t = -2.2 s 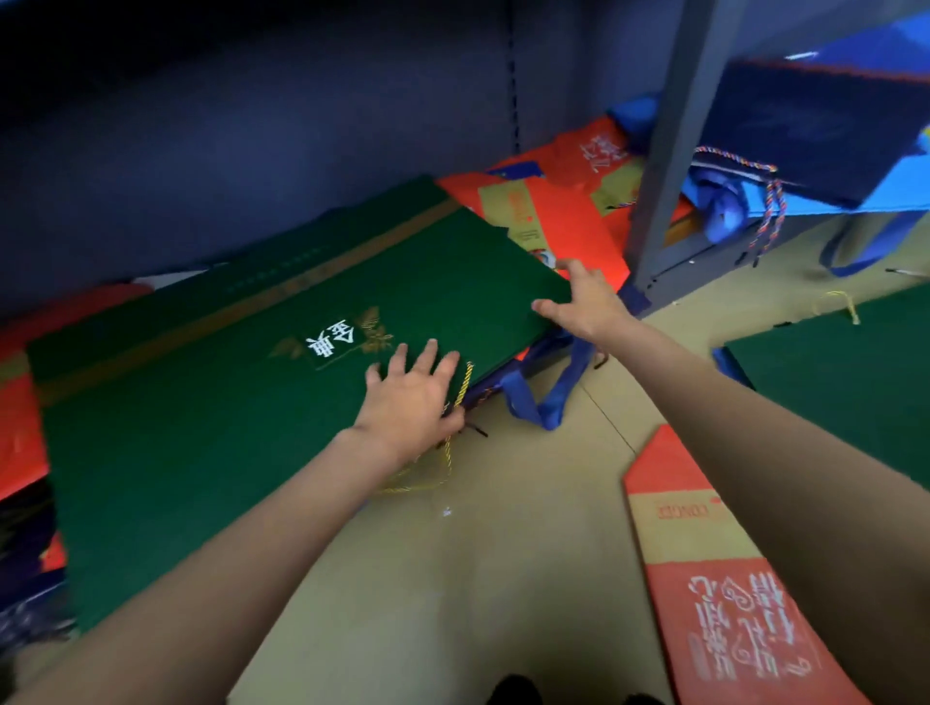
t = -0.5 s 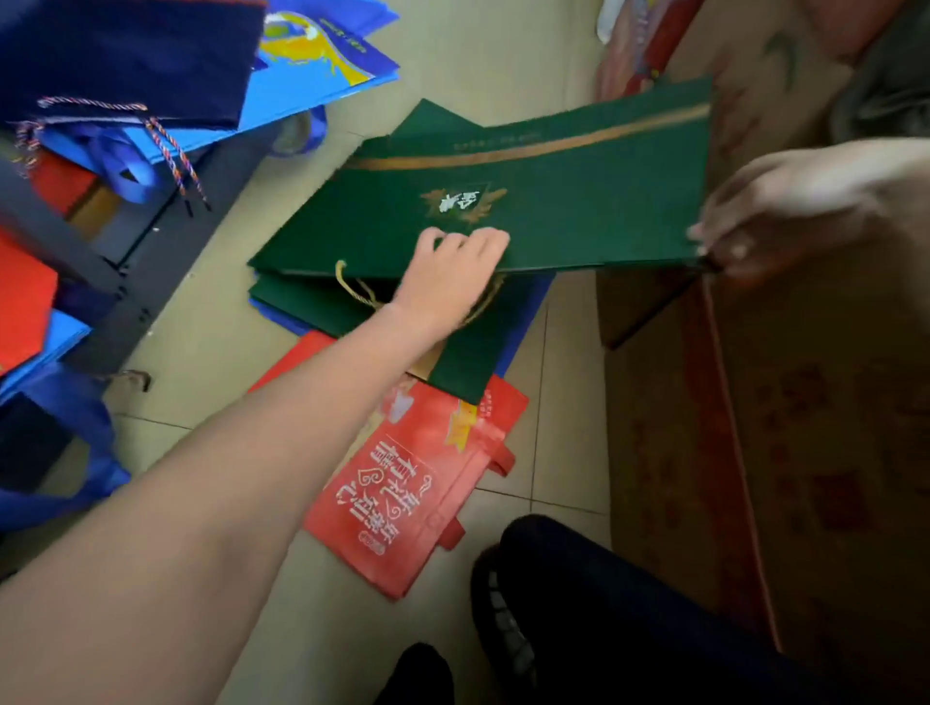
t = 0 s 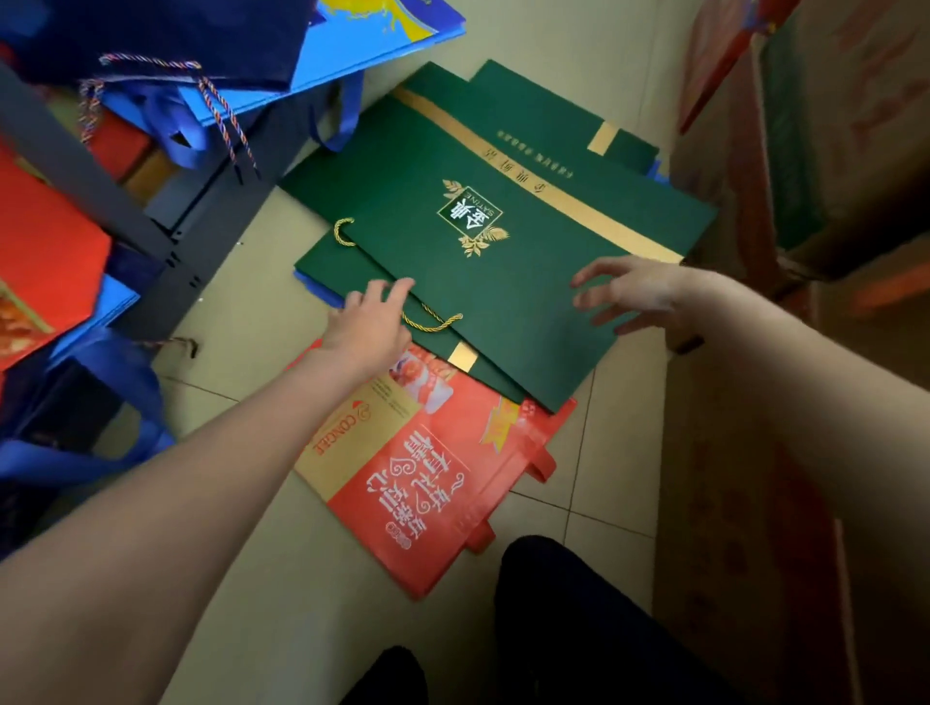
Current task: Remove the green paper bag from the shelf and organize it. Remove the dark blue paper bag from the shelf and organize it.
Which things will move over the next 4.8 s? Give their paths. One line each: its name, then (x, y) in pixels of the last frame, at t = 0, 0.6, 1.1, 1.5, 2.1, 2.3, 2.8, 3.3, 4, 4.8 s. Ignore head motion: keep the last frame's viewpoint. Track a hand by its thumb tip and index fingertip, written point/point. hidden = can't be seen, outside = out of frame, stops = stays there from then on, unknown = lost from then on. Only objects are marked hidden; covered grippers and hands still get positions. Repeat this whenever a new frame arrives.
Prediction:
green paper bag with gold stripe: (501, 225) (507, 217) (493, 246) (494, 225) (294, 263) stops
dark blue Milk Deluxe paper bag: hidden hidden hidden hidden outside outside outside outside (307, 492) (226, 558)
small bunch of red congee bags: (44, 262) (44, 262) (44, 262) (44, 262) (44, 262) (44, 262) (44, 262) (44, 262) (44, 262) (98, 385)
left hand: (399, 322)/(404, 274) (468, 307)/(441, 286) (427, 384)/(403, 304) (389, 367)/(408, 295) (356, 345)/(357, 299) (259, 373)/(266, 313) outside outside outside (131, 469)/(130, 461)
right hand: (572, 306)/(565, 291) (600, 323)/(607, 285) (526, 381)/(545, 325) (547, 417)/(569, 340) (466, 360)/(484, 320) (396, 330)/(411, 278) outside (21, 444)/outside (369, 410)/(326, 391) (105, 342)/(127, 342)

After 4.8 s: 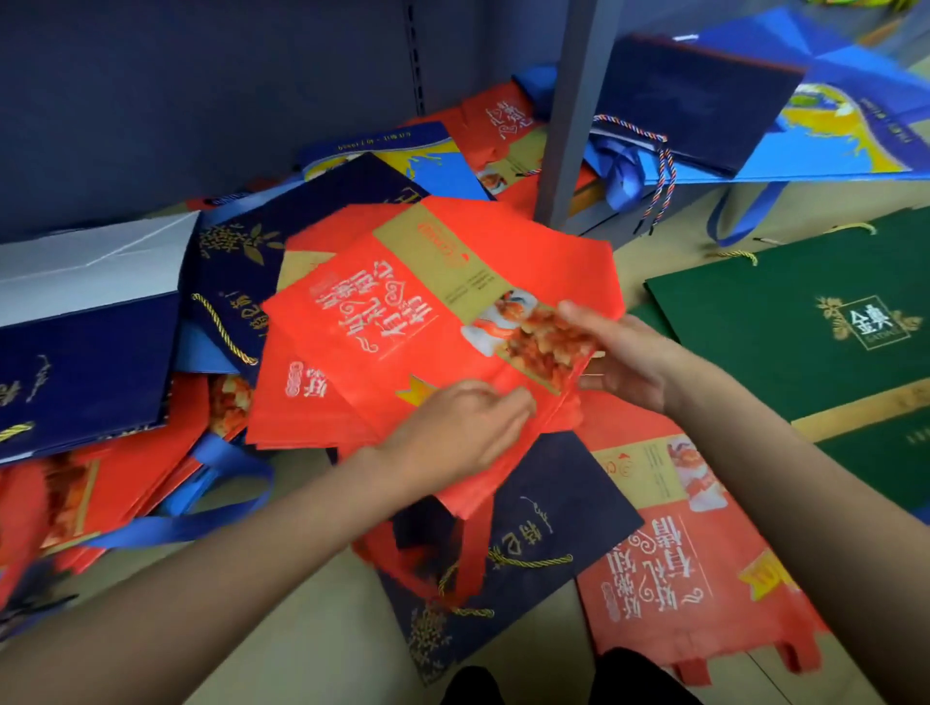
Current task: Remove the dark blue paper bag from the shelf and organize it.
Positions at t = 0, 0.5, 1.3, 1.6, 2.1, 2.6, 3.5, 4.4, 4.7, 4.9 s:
small bunch of red congee bags: (443, 327) (676, 457) (637, 475) (742, 438) (743, 441) outside outside (767, 356) (645, 432) (608, 423)
red congee bag: (683, 538) (683, 538) (683, 538) (683, 538) (692, 608) (695, 429) (899, 246) (673, 361) (707, 331) (681, 358)
left hand: (524, 414)/(524, 407) (480, 415)/(497, 379) (548, 422)/(524, 403) (586, 410)/(575, 386) (621, 407)/(599, 378) (648, 284)/(652, 282) (829, 6)/outside (601, 469)/(641, 397) (644, 402)/(665, 363) (613, 396)/(638, 356)
right hand: (549, 316)/(543, 320) (789, 470)/(791, 457) (702, 408)/(724, 383) (852, 370)/(864, 315) (903, 394)/(916, 336) outside outside (772, 441)/(797, 400) (797, 411)/(811, 378) (759, 402)/(768, 355)

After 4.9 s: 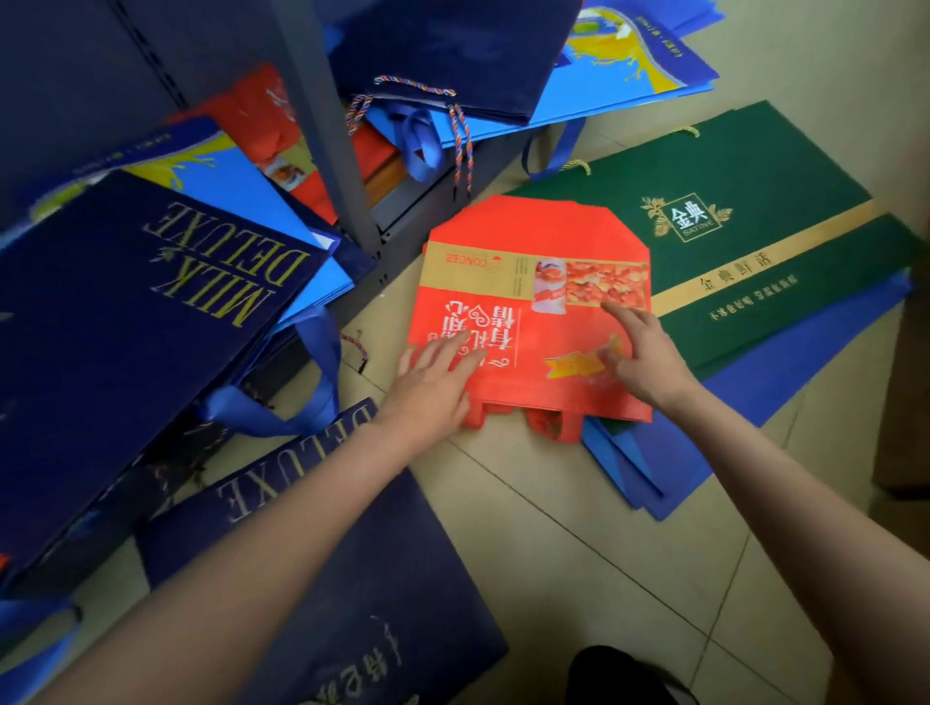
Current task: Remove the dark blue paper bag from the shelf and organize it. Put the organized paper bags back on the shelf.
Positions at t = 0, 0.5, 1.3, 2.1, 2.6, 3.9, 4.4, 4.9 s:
dark blue Milk Deluxe paper bag: (327, 581) (327, 581) (327, 581) (258, 658) outside hidden hidden outside
dark blue Milk Deluxe paper bag: (138, 334) (70, 344) (342, 399) (457, 528) (291, 618) outside stops
dark blue Milk Organic paper bag: hidden outside outside outside outside outside (299, 438) outside
left hand: (466, 384)/(482, 334) (78, 535)/(45, 467) (150, 507)/(185, 471) (251, 560)/(254, 523) (187, 646)/(161, 595) outside (29, 681)/(80, 615) (135, 590)/(169, 530)
right hand: (602, 350)/(602, 300) (202, 362)/(266, 301) (512, 360)/(542, 273) (518, 407)/(499, 372) (393, 468)/(385, 434) outside (486, 396)/(434, 385) outside/(271, 603)

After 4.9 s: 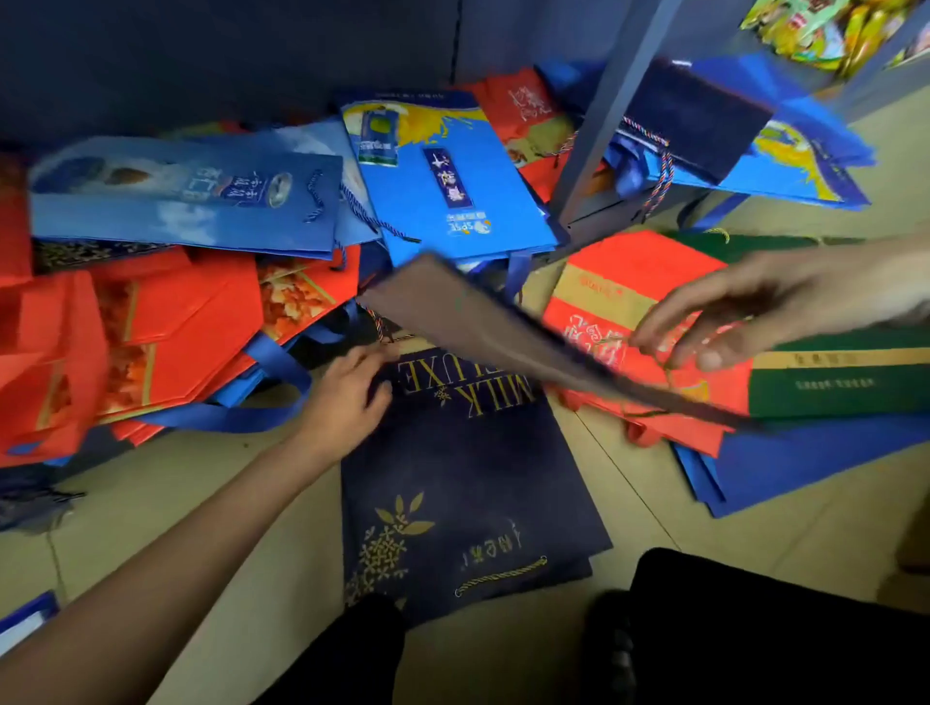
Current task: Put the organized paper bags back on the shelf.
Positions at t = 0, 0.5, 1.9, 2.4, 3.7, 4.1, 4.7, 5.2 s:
dark blue Milk Deluxe paper bag: (472, 487) (472, 487) (654, 493) hidden hidden hidden hidden hidden
dark blue Milk Organic paper bag: (545, 349) (444, 519) (514, 447) (574, 442) stops
light blue almond drink paper bag: (189, 196) (189, 196) (189, 196) (189, 196) (437, 261) (305, 223) outside outside
left hand: (392, 381)/(394, 361) (324, 509)/(320, 495) (450, 458)/(415, 427) (419, 326)/(433, 311) (361, 375)/(375, 322) (204, 325)/(152, 292) outside outside
right hand: (716, 386)/(639, 356) (478, 434)/(462, 381) (577, 412)/(596, 380) (560, 285)/(571, 270) (508, 295)/(530, 265) (424, 264)/(417, 210) outside (184, 333)/(144, 318)

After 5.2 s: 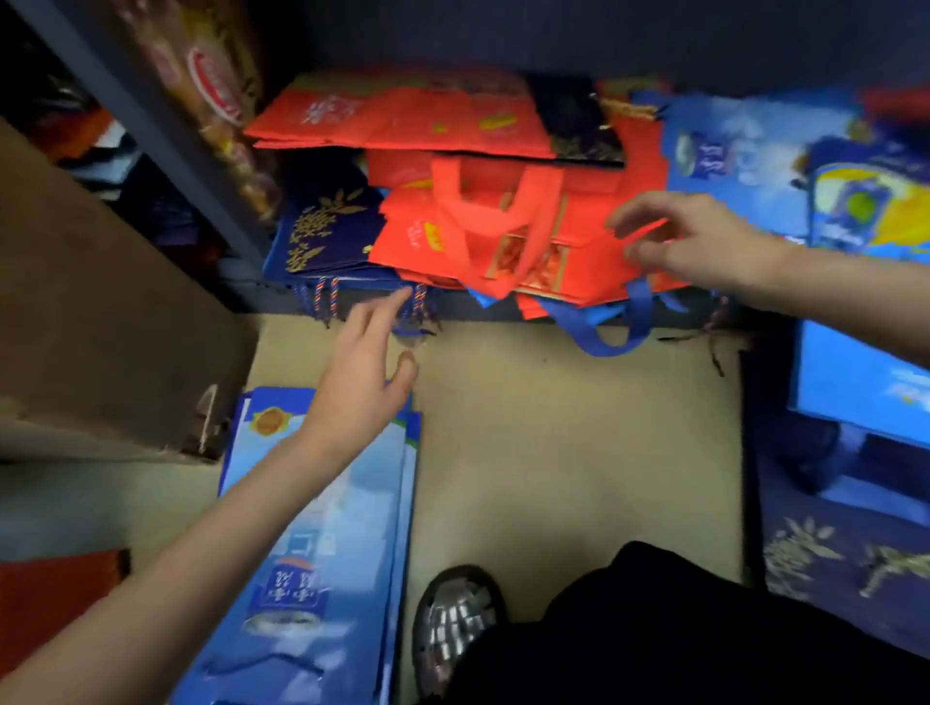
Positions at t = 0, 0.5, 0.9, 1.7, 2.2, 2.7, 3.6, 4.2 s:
blue and yellow pear juice bag: (872, 298) (872, 298) (882, 303) (871, 439) (833, 561) stops
bunch of red congee bags with long handles: (516, 225) (516, 225) (516, 225) (516, 225) (516, 225) (525, 221) (640, 331) (640, 330)
left hand: (404, 353)/(407, 290) (740, 321)/(791, 281) (808, 333)/(815, 284) (736, 443)/(709, 385) (569, 433)/(577, 392) (531, 306)/(544, 244) (720, 498)/(731, 441) (628, 321)/(646, 310)
right hand: (630, 250)/(604, 227) outside (926, 415)/outside (880, 455)/(929, 426) (753, 473)/(749, 454) (746, 372)/(730, 356) (761, 390)/(775, 365) (831, 341)/(805, 337)

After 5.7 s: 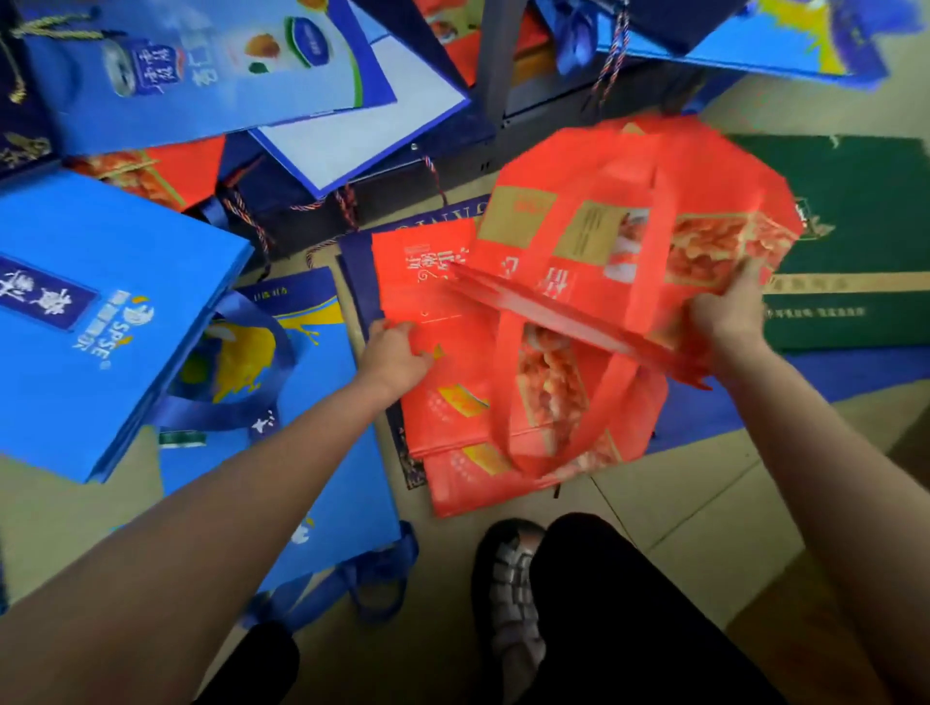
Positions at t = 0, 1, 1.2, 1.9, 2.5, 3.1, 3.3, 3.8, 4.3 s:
bunch of red congee bags with long handles: (589, 313) (531, 344) (530, 328) (501, 364) (548, 306) (575, 360) (583, 341) (533, 341) (500, 363)
left hand: (428, 347)/(411, 320) (446, 345)/(423, 289) (422, 360)/(394, 294) (414, 330)/(384, 314) (457, 338)/(427, 311) (448, 427)/(461, 333) (445, 428)/(444, 331) (386, 336)/(362, 312) (383, 379)/(403, 342)
right hand: (692, 300)/(709, 273) (637, 273)/(637, 244) (654, 265)/(661, 245) (586, 352)/(611, 325) (647, 237)/(661, 205) (706, 348)/(742, 323) (718, 347)/(753, 314) (657, 362)/(674, 337) (602, 375)/(622, 317)

